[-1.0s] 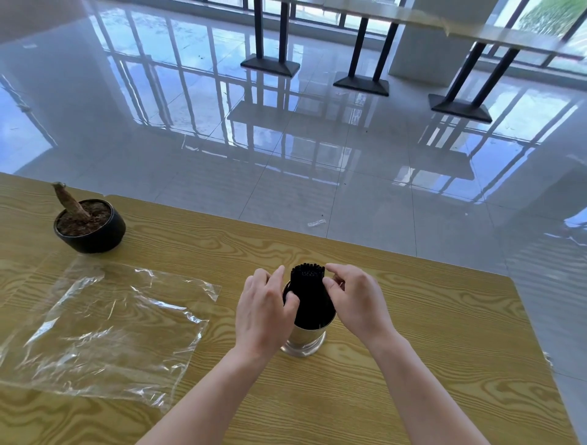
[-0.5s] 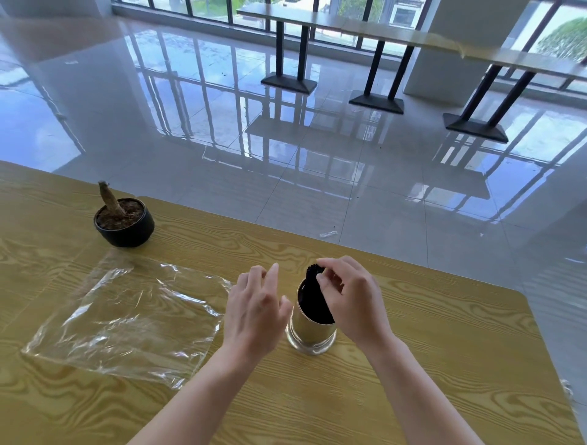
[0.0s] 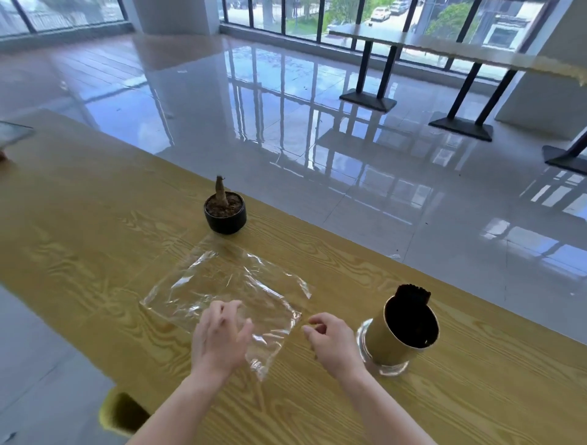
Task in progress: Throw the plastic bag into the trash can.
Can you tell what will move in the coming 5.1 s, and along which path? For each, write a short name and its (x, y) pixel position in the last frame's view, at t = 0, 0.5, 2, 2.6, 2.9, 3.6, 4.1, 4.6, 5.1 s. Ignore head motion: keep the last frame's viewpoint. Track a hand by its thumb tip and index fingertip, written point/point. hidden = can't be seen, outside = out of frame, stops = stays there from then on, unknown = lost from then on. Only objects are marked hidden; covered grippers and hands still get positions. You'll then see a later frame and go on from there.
clear plastic bag: (229, 298) (227, 297) (233, 324) (235, 318) (229, 321) (133, 407) outside outside (104, 412)
left hand: (247, 317)/(239, 305) (212, 324)/(209, 339) (179, 334)/(185, 328) (172, 340)/(180, 330) (161, 340)/(172, 335) (52, 429)/(40, 407) outside outside (72, 443)/(71, 431)
right hand: (304, 327)/(305, 323) (283, 339)/(294, 340) (274, 307)/(278, 309) (292, 318)/(283, 312) (288, 308)/(276, 315) (165, 346)/(185, 338) (79, 386)/(76, 378) (67, 434)/(77, 404) (146, 372)/(144, 360)

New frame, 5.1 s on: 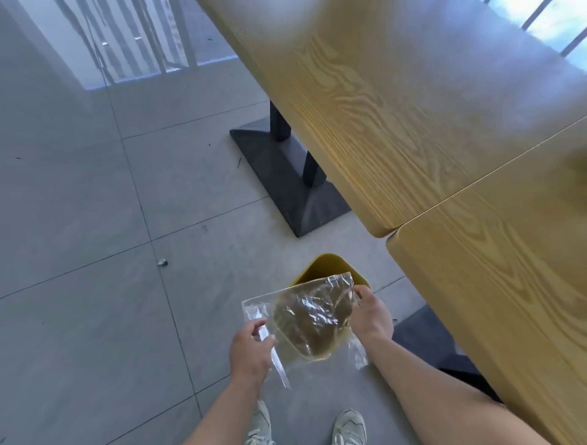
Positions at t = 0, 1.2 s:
clear plastic bag: (307, 323) (318, 312)
left hand: (273, 340)/(270, 323) (312, 324)/(308, 318)
right hand: (359, 300)/(354, 283) (334, 303)/(326, 301)

